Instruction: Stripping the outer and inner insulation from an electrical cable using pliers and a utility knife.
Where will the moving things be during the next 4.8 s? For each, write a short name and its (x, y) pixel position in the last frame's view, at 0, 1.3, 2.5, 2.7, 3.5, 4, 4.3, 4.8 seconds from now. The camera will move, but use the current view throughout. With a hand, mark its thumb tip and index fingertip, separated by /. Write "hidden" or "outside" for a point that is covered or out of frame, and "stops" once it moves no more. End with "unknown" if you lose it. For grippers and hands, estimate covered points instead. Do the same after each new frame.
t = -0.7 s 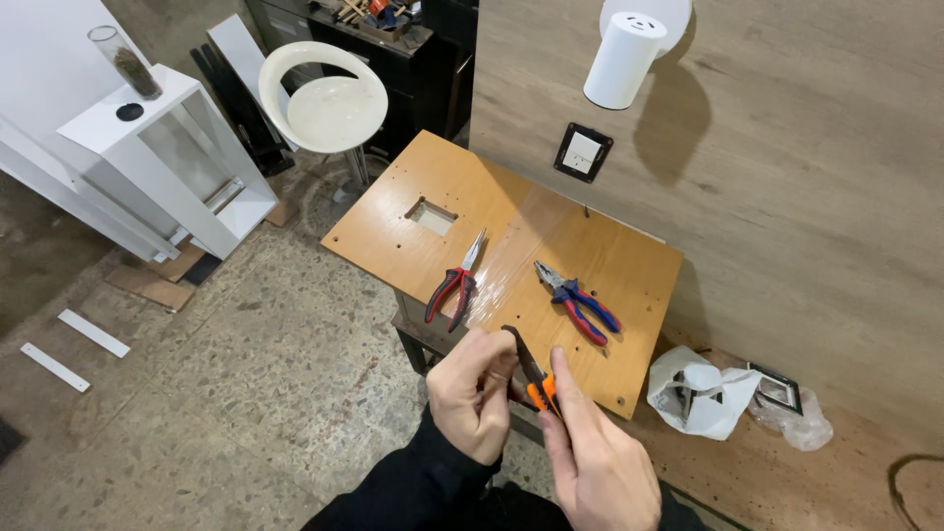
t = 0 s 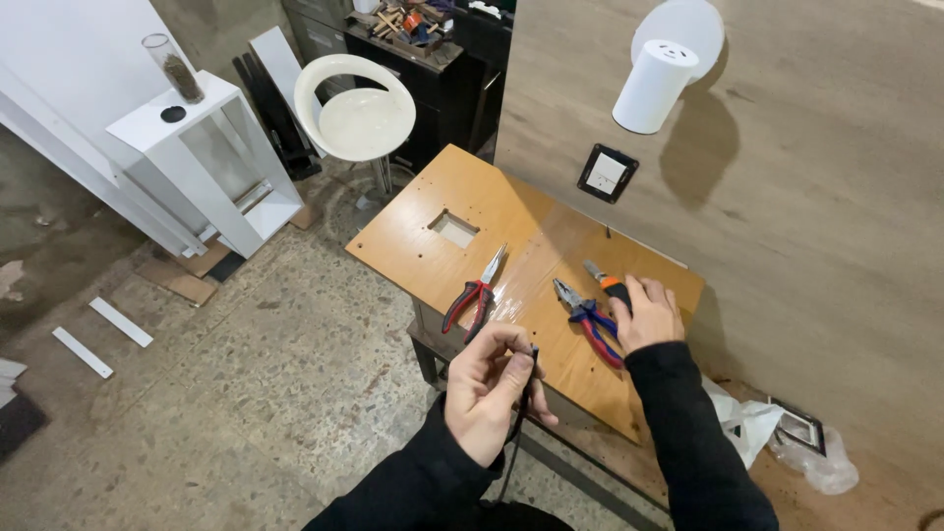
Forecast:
black electrical cable: (522, 406) (527, 365) (541, 370) (530, 371) (532, 386) (525, 369) (514, 383) (511, 402)
left hand: (526, 354)/(531, 351) (529, 332)/(533, 341) (546, 371)/(538, 360) (527, 353)/(529, 362) (524, 351)/(532, 360) (518, 357)/(521, 369) stops
right hand: (612, 302)/(624, 275) (535, 348)/(547, 345) (549, 384)/(539, 402) (537, 385)/(524, 396) (535, 398)/(531, 413) (524, 379)/(513, 402) (509, 387)/(502, 391) (503, 416)/(501, 429)

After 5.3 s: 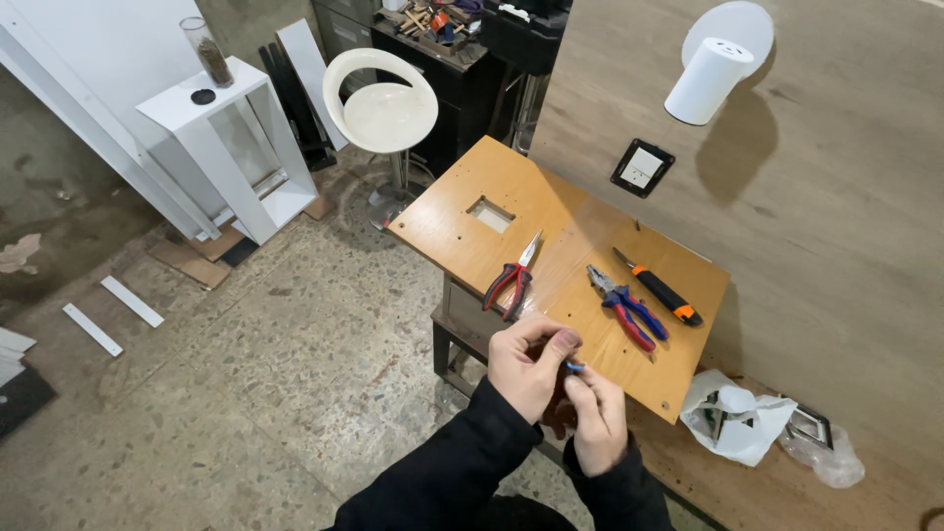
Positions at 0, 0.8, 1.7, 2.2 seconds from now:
black electrical cable: (569, 369) (551, 364) (497, 444) (521, 373)
left hand: (570, 333)/(574, 340) (556, 346)/(556, 348) (455, 258)/(457, 265) (524, 326)/(544, 305)
right hand: (569, 378)/(551, 380) (563, 360)/(545, 386) (555, 410)/(561, 425) (579, 377)/(572, 403)

